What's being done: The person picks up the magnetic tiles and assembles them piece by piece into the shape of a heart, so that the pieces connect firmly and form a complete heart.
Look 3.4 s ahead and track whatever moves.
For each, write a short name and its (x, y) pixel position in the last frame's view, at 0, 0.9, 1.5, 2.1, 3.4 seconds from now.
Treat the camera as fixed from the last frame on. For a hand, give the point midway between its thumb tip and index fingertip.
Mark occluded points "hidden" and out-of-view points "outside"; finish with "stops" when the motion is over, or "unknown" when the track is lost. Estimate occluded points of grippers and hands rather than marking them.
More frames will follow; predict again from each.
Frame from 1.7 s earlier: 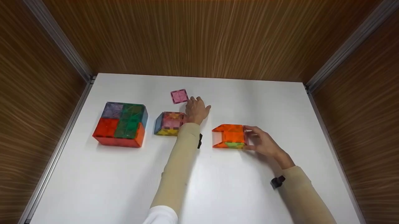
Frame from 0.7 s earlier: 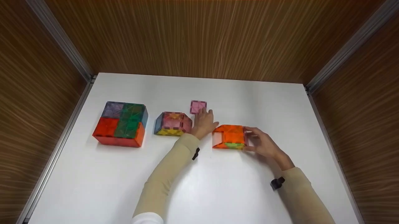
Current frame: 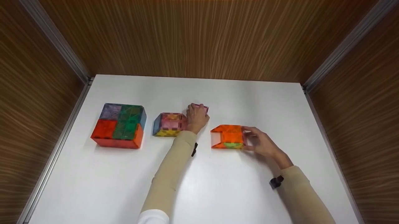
pink square magnetic tile: (200, 109) (214, 133) stops
left hand: (209, 110) (218, 129) (224, 134) (211, 133) (119, 127)
right hand: (245, 136) (245, 136) (245, 136) (247, 135) (180, 120)

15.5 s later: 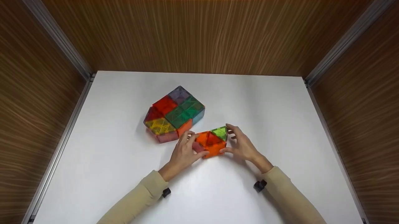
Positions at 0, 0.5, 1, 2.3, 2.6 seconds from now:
pink square magnetic tile: (198, 147) (196, 148) (192, 142) (187, 138) (191, 138)
orange and green trapezoid tile block: (211, 142) (207, 139) (200, 132) (195, 128) (198, 126)
left hand: (208, 143) (203, 143) (198, 138) (167, 116) (168, 119)
right hand: (226, 136) (220, 133) (212, 128) (203, 127) (206, 126)

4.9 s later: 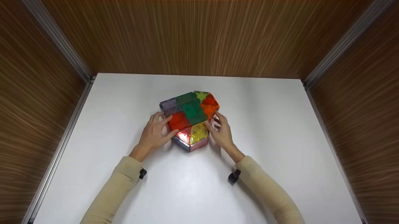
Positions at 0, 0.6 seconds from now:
left hand: (178, 121) (176, 108)
right hand: (213, 115) (204, 133)

